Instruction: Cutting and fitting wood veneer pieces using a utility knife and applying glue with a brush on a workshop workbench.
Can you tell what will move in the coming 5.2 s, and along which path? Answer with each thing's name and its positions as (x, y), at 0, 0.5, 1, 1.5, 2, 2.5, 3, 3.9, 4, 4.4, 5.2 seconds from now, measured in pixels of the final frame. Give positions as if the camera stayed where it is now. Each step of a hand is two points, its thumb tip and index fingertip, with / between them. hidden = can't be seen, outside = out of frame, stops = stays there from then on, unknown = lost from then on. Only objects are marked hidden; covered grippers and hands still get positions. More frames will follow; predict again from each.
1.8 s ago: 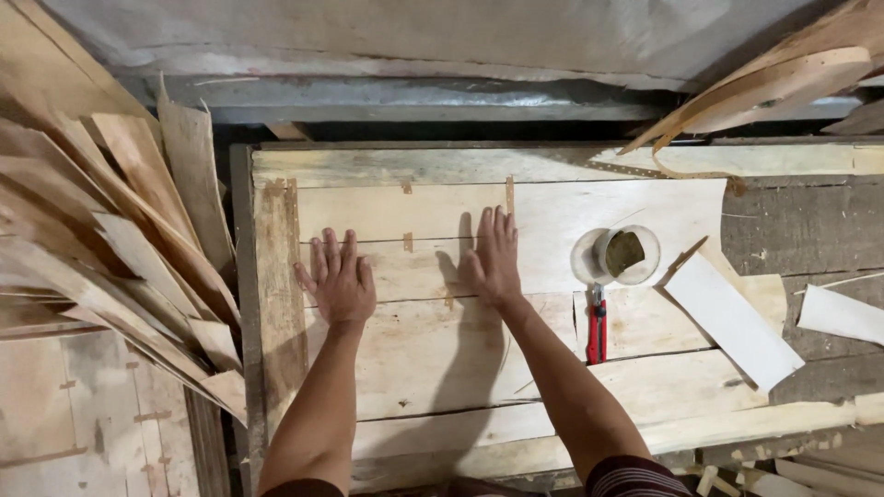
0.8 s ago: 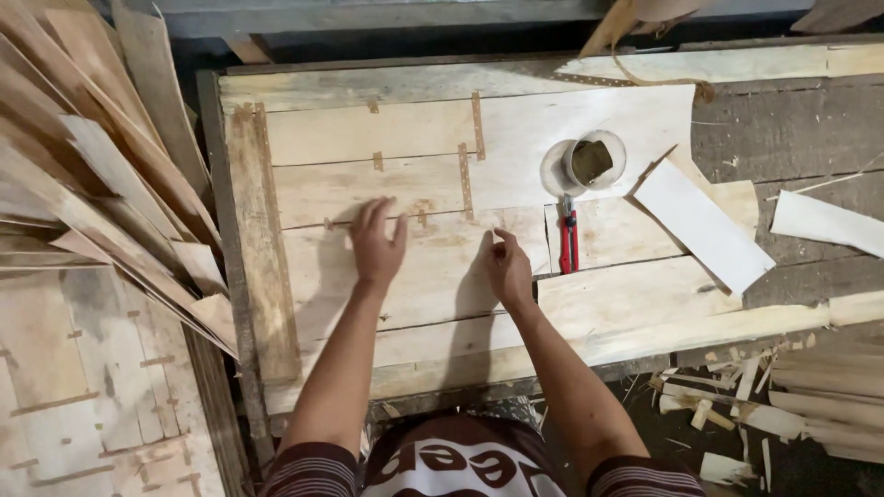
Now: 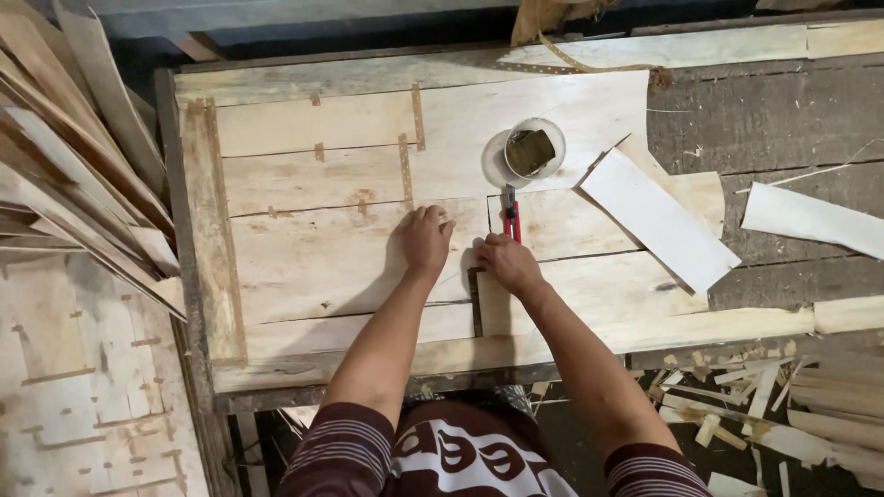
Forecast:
red utility knife: (511, 217) (511, 217) (511, 217) (511, 217) (511, 217) (511, 217) (511, 217) (501, 225) (501, 224) (500, 227) (490, 221)
thin wood sliver: (449, 279) (455, 240) (440, 271) (395, 325) (412, 325) (445, 300) hidden hidden hidden hidden hidden
left hand: (452, 222)/(443, 213) (445, 207)/(441, 209) (420, 270)/(420, 262) (392, 333)/(392, 329) (413, 343)/(410, 335) (453, 318)/(444, 311) (470, 295)/(462, 297) (466, 291)/(459, 297) stops
right hand: (480, 262)/(480, 257) (496, 250)/(486, 235) (477, 284)/(476, 280) (449, 375)/(442, 365) (465, 366)/(464, 352) (507, 316)/(512, 305) (507, 257)/(519, 238) (497, 239)/(515, 225) (493, 242)/(515, 227) (503, 245)/(518, 232) (516, 234)/(516, 224)

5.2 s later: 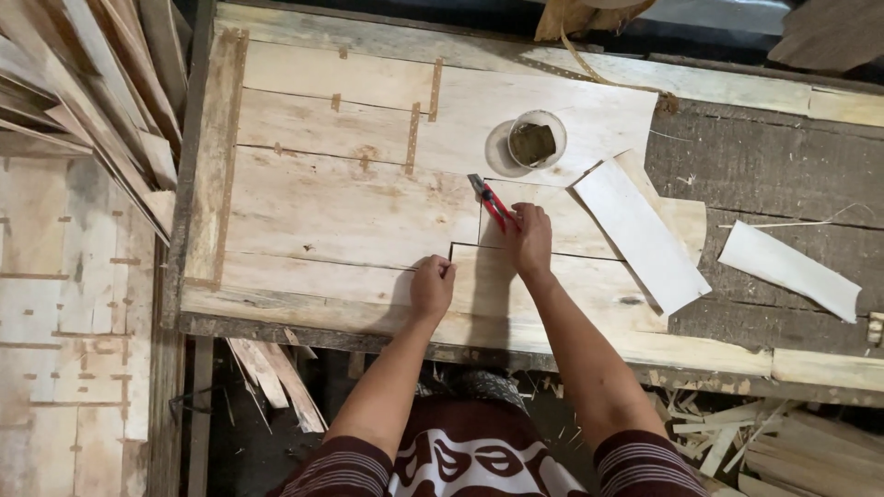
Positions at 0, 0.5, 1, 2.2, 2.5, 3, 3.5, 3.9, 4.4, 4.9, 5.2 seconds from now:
red utility knife: (493, 203) (497, 212) (497, 212) (497, 212) (497, 212) (497, 212) (497, 212) (491, 223) (511, 204) stops
left hand: (456, 265)/(448, 268) (453, 263)/(440, 264) (453, 263)/(447, 261) (457, 278)/(459, 251) (462, 280)/(459, 252) (461, 287)/(459, 261) (459, 280)/(455, 264) (471, 240)/(462, 249) (501, 164)/(488, 185) (520, 92)/(514, 108) (546, 54)/(537, 38)
right hand: (516, 218)/(517, 207) (486, 271)/(496, 255) (476, 268)/(491, 248) (486, 273)/(491, 251) (490, 277)/(488, 254) (490, 285)/(489, 262) (488, 283)/(492, 266) (509, 247)/(514, 250) (554, 124)/(560, 111) (546, 66)/(555, 39) (551, 68)/(554, 59)

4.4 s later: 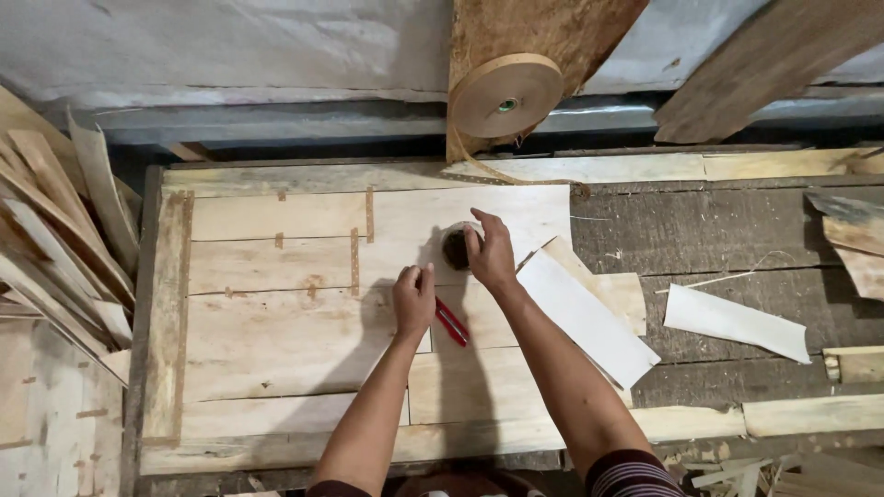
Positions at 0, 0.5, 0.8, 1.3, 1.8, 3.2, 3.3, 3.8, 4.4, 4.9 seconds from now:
long curling strip of brown paper tape: (528, 181) (528, 181) (526, 180) (527, 187) (526, 188) (521, 186) (517, 187) (495, 201) (522, 238) (518, 247)
left hand: (430, 265)/(423, 285) (435, 203)/(433, 215) (451, 169)/(442, 156) (455, 176)/(453, 177) (455, 191)/(452, 189) (455, 202)/(452, 203) (455, 203)/(452, 204) (455, 224)/(457, 218) (459, 300)/(462, 286) (452, 312)/(452, 305)
right hand: (468, 227)/(473, 213) (455, 176)/(458, 153) (459, 178)/(460, 170) (465, 175)/(468, 159) (461, 178)/(460, 182) (476, 180)/(485, 197) (477, 180)/(489, 200) (493, 205)/(498, 201) (479, 243)/(486, 225) (474, 261)/(476, 250)

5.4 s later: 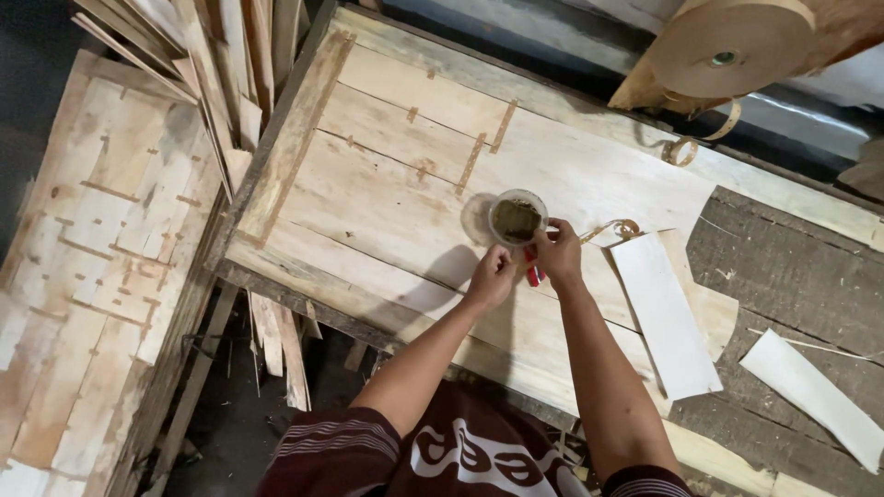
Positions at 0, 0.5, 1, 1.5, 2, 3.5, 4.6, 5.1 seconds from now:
red utility knife: (533, 268) (533, 268) (533, 268) (533, 268) (533, 268) (533, 268) (523, 243) (574, 253)
clear plastic cup with a dark sponge: (517, 220) (493, 215) stops
long curling strip of brown paper tape: (608, 231) (564, 243) (523, 231) (441, 216) (393, 237) stops
left hand: (514, 264)/(507, 266) (468, 245)/(466, 246) (444, 230)/(444, 229) (382, 206)/(385, 198) (430, 288)/(438, 275) (421, 285)/(437, 273) (439, 291)/(444, 279) (440, 290)/(445, 278)
right hand: (538, 229)/(545, 222) (505, 226)/(517, 226) (443, 232)/(444, 226) (520, 225)/(520, 229) (491, 240)/(505, 226) (465, 286)/(474, 267) (532, 262)/(536, 252) (558, 270)/(576, 265)

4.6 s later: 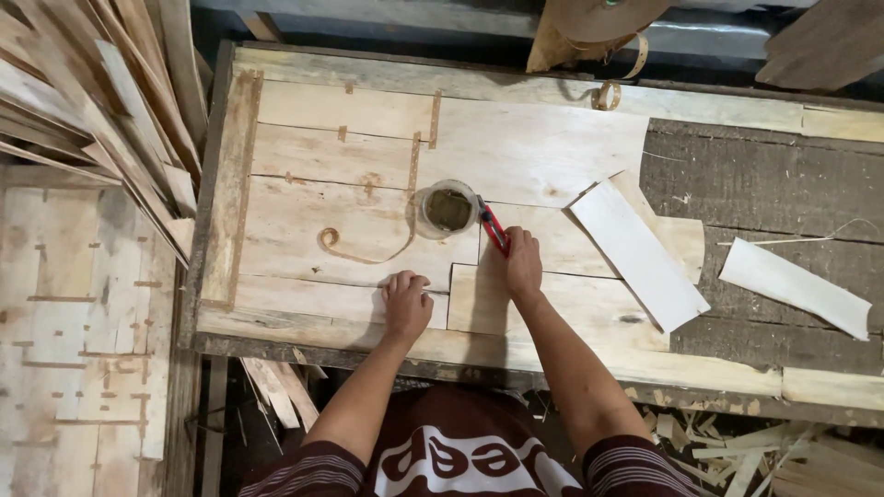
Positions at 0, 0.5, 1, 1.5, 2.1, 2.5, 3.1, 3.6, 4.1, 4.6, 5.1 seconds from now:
red utility knife: (493, 226) (546, 221) (549, 230) stops
clear plastic cup with a dark sponge: (449, 208) (449, 208) (444, 213) (495, 174) (517, 168) stops
long curling strip of brown paper tape: (373, 260) (373, 260) (373, 260) (373, 260) (373, 260) (342, 261) (363, 271) (437, 268) (470, 275) (487, 265) (486, 255)
left hand: (425, 298)/(427, 285) (426, 297)/(427, 284) (431, 277)/(433, 263) (432, 266)/(434, 255) (426, 258)/(419, 245) (398, 247)/(393, 243) (426, 270)/(430, 260) (437, 270)/(436, 268) (473, 291)/(471, 269) (483, 270)/(484, 262) (484, 261)/(478, 259)
right hand: (506, 244)/(507, 234) (533, 244)/(549, 235) (465, 217)/(477, 201) (511, 192)/(518, 182) (520, 204)/(524, 199) (497, 236)/(493, 239) (435, 269)/(428, 269) (462, 258)/(456, 263) (505, 258)/(496, 257) (511, 253)/(506, 246) (505, 246)/(500, 249)

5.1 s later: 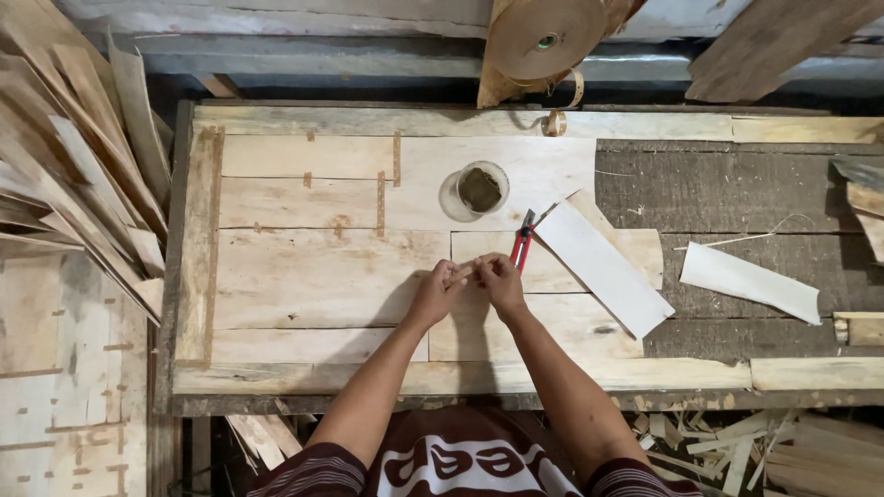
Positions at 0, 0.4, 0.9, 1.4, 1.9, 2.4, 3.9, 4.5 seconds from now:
long curling strip of brown paper tape: (463, 269) (456, 272) (449, 276) (446, 265) (432, 248) (369, 245) stops
short piece of brown paper tape: hidden hidden hidden hidden (473, 240) (471, 240) (492, 241) (491, 219)
left hand: (462, 275)/(456, 274) (453, 277)/(455, 276) (448, 274)/(445, 272) (445, 261)/(446, 258) (411, 231)/(399, 198) (450, 238)/(455, 242) (481, 260)/(484, 261) (481, 212)/(481, 211)
right hand: (480, 258)/(476, 262) (461, 274)/(462, 257) (448, 277)/(455, 273) (455, 263)/(453, 270) (473, 239)/(481, 231) (490, 234)/(487, 235) (514, 223)/(512, 214) (491, 218)/(492, 201)

